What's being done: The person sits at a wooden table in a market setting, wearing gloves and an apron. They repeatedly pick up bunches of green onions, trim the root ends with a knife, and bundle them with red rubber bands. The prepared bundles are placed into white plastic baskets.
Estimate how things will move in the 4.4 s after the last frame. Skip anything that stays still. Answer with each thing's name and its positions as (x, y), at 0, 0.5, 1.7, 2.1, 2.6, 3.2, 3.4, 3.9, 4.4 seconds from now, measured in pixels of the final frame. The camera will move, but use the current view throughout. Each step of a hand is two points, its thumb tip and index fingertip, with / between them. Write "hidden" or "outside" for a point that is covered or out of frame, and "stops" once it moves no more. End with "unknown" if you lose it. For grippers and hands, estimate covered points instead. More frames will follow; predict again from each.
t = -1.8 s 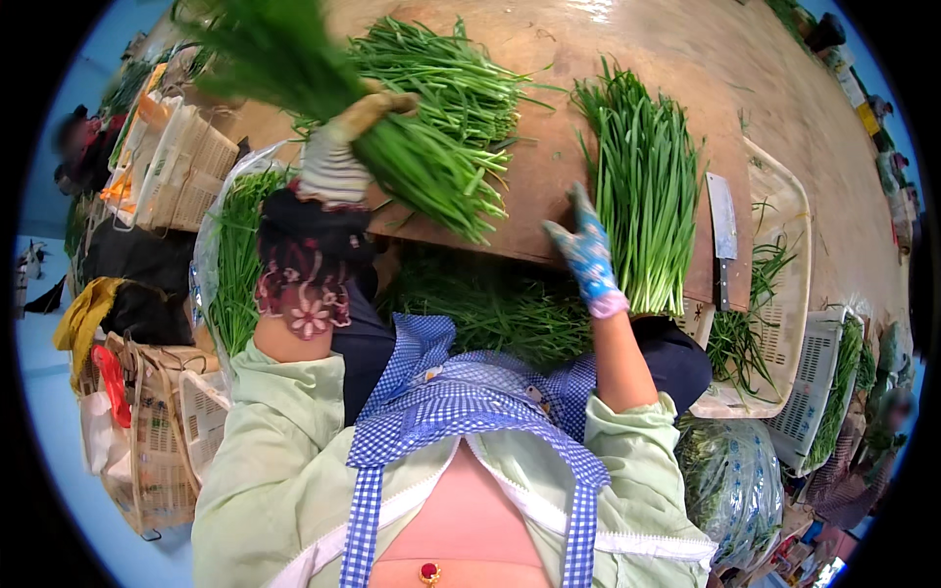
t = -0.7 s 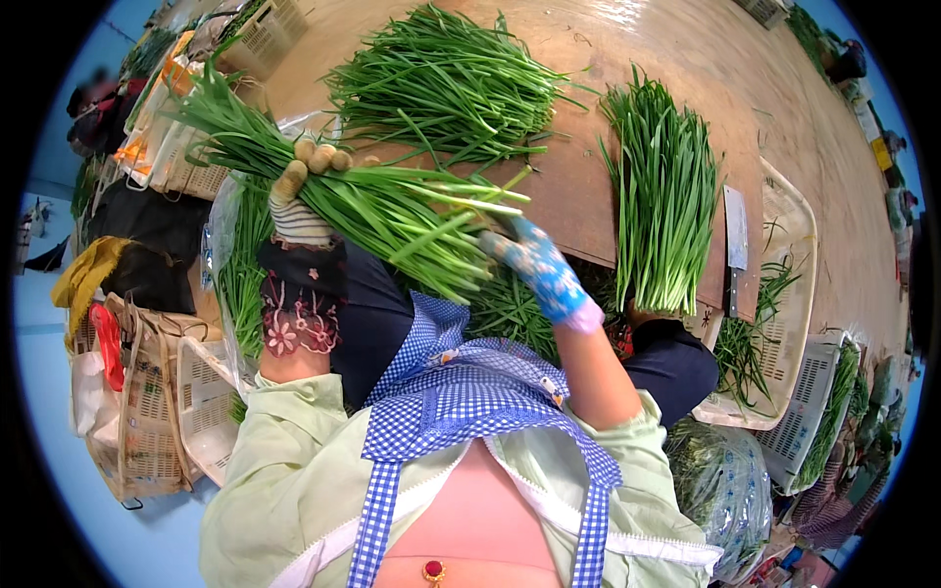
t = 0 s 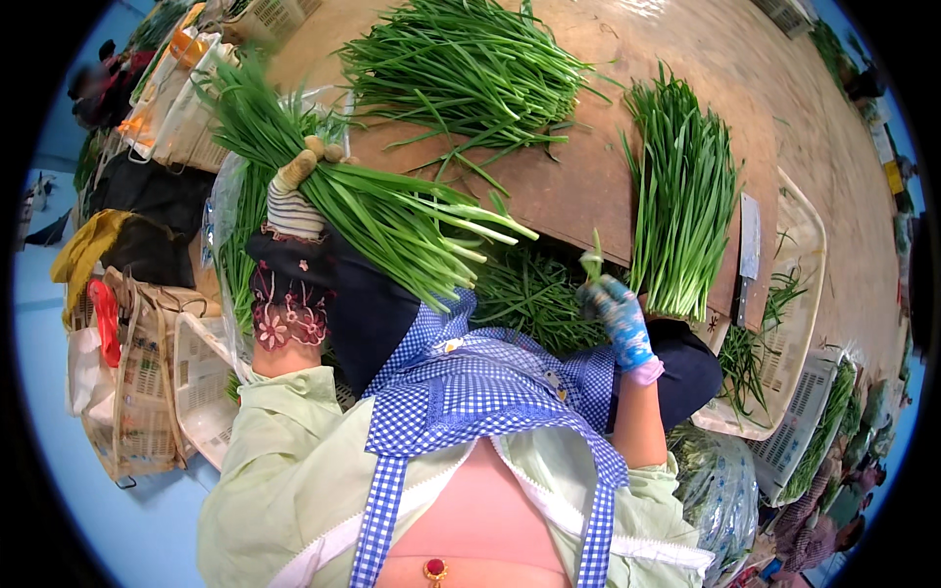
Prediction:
bunch of green chives: (350, 191) (362, 187) (335, 186) (354, 181) (365, 191) (367, 202) (374, 210) (359, 205) (361, 195)
left hand: (303, 159)/(312, 149) (329, 161)/(348, 134) (299, 164)/(304, 156) (308, 158)/(315, 145) (308, 160)/(310, 151) (344, 175)/(353, 172) (350, 178)/(364, 173) (318, 178)/(328, 170) (302, 172)/(312, 164)
right hand: (584, 294)/(582, 286) (503, 220)/(494, 210) (563, 268)/(572, 269) (466, 212)/(466, 203) (512, 250)/(519, 227) (499, 238)/(507, 232) (510, 243)/(514, 240) (522, 241)/(524, 227) (479, 221)/(467, 212)

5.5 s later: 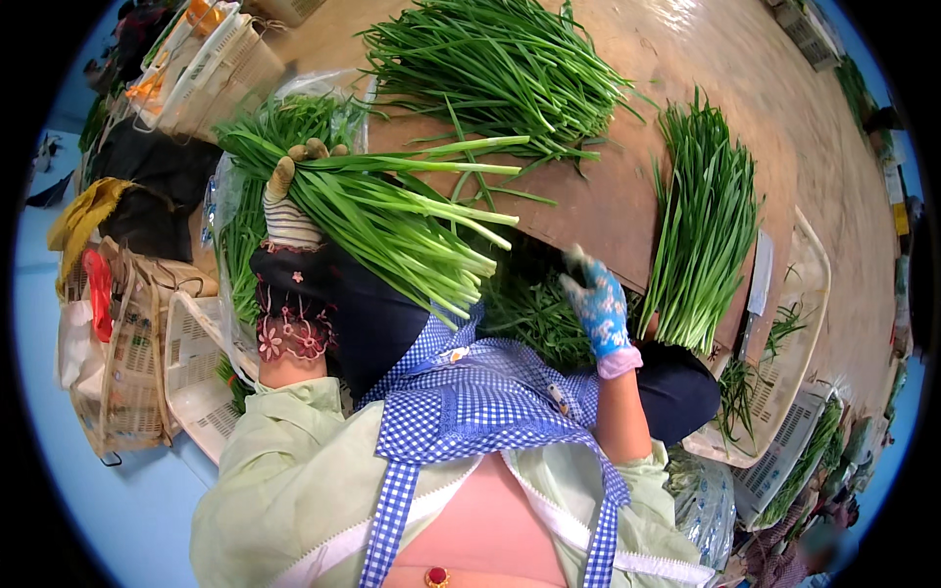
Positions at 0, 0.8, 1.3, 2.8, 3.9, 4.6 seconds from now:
bunch of green chives: (360, 198) (379, 200) (364, 198) (354, 184) (369, 189) (376, 178)
left hand: (287, 164)/(299, 154) (319, 161)/(336, 149) (280, 168)/(298, 155) (277, 173)/(288, 156) (299, 158)/(309, 158) (305, 155)/(314, 155)
right hand: (558, 277)/(568, 256) (488, 252)/(487, 228) (543, 293)/(546, 266) (484, 251)/(474, 233) (479, 245)/(480, 223) (507, 226)/(509, 203)

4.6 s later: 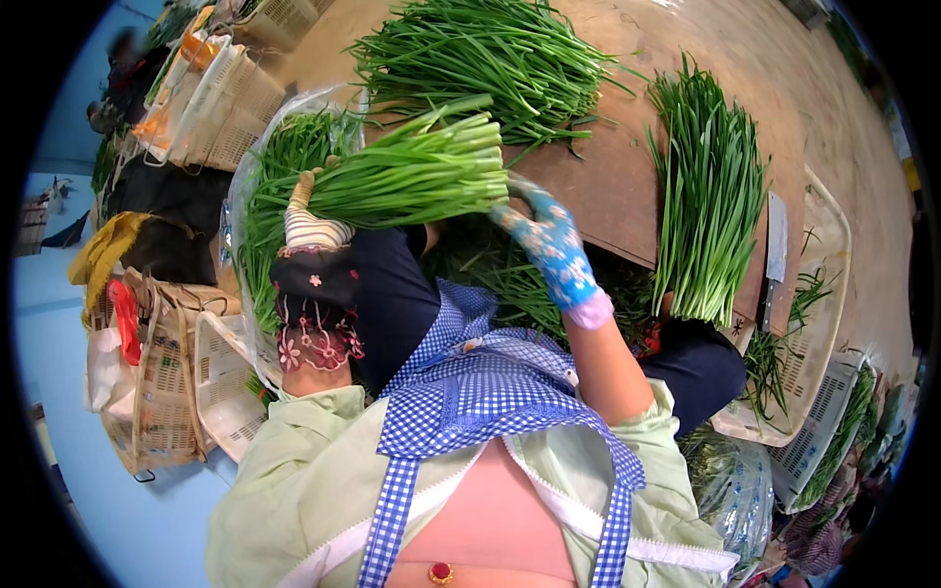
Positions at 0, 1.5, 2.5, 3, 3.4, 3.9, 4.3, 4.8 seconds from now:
bunch of green chives: (375, 184) (364, 174) (361, 178) (354, 182) (352, 185) (354, 184) (379, 192) (381, 196)
left hand: (304, 170)/(313, 169) (291, 174)/(298, 170) (298, 172)/(307, 170) (282, 174)/(292, 168) (286, 179)/(294, 169) (283, 178)/(292, 174) (304, 174)/(316, 170) (307, 174)/(318, 171)
right hand: (501, 214)/(502, 192) (473, 280)/(474, 279) (570, 270)/(572, 259) (487, 174)/(495, 154) (477, 178)/(474, 162) (568, 225)/(559, 220) (493, 205)/(483, 189) (479, 215)/(474, 191)

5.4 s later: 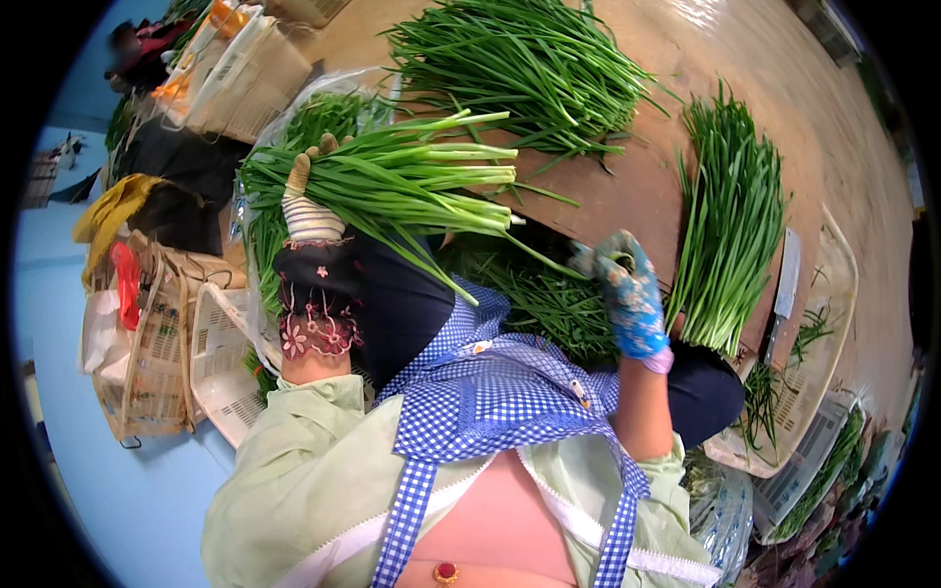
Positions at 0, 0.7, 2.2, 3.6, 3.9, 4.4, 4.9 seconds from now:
bunch of green chives: (370, 176) (369, 173) (360, 164) (330, 193) (363, 133) (442, 151) (718, 140)
left hand: (300, 157)/(310, 153) (303, 147)/(315, 141) (287, 158)/(294, 158) (322, 159)/(328, 162) (330, 112)/(359, 107) (472, 188)/(500, 190) (707, 183)/(682, 162)
right hand: (591, 264)/(594, 262) (484, 208)/(490, 191) (453, 201)/(442, 192) (402, 308)/(432, 224) (451, 236)/(462, 187) (517, 279)/(539, 216) (661, 305)/(717, 269)

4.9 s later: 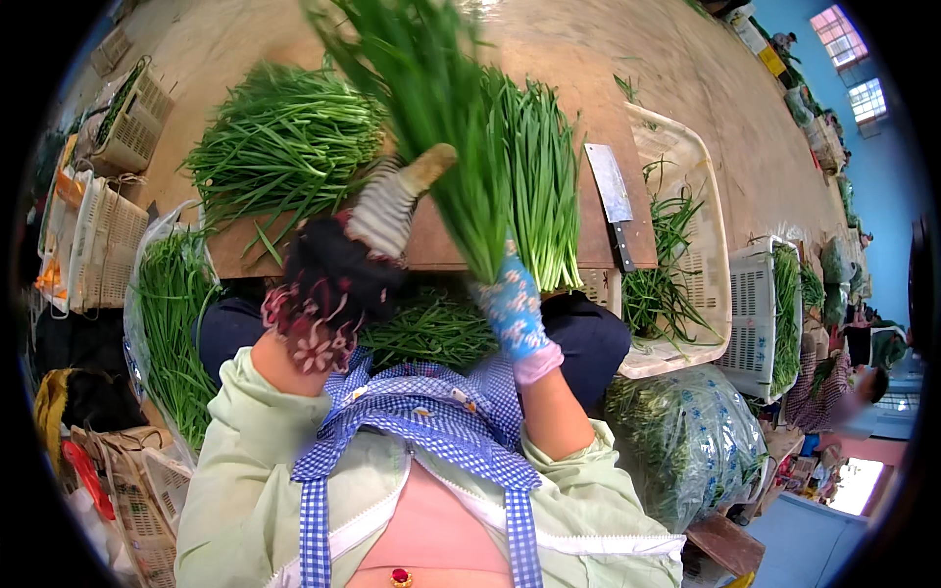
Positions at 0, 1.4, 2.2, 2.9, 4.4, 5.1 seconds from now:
bunch of green chives: (441, 118) (514, 192) hidden hidden hidden hidden
left hand: (434, 162)/(424, 154) (532, 200)/(479, 162) (532, 216)/(488, 181) (417, 280)/(412, 250) (286, 229)/(295, 227) (283, 240)/(296, 234)
right hand: (473, 283)/(507, 223) (489, 349)/(482, 340) (546, 213)/(565, 199) (334, 193)/(337, 153) (330, 155)/(313, 145) (299, 196)/(277, 177)

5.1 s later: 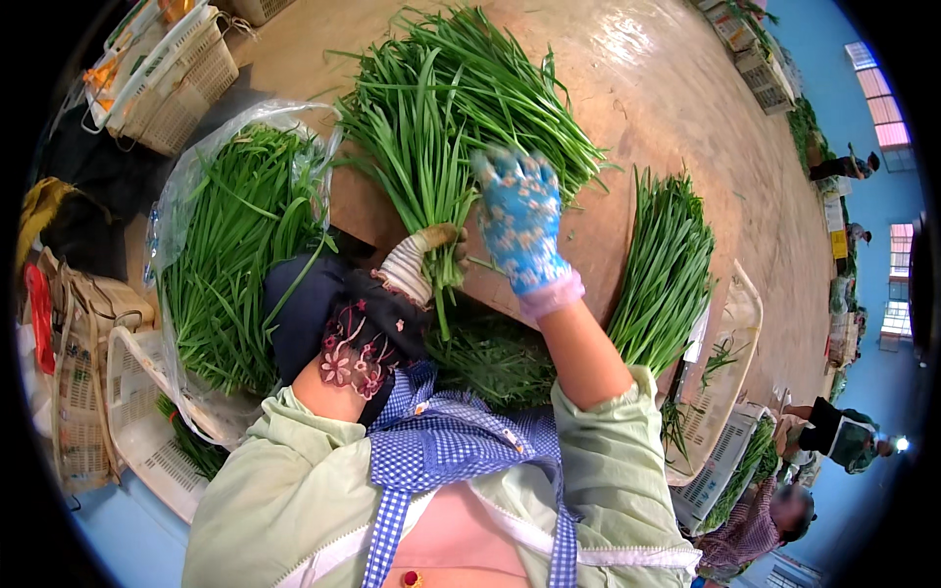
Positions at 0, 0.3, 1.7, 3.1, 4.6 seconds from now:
bunch of green chives: (423, 176) (343, 170) (523, 117) (429, 228) (400, 229)
left hand: (439, 230)/(451, 229) (331, 275)/(396, 216) (479, 191)/(475, 148) (418, 144)/(446, 154) (375, 159)/(388, 167)
right hand: (483, 198)/(475, 165) (507, 159)/(517, 120) (510, 248)/(530, 177) (510, 259)/(504, 247) (537, 270)/(531, 257)

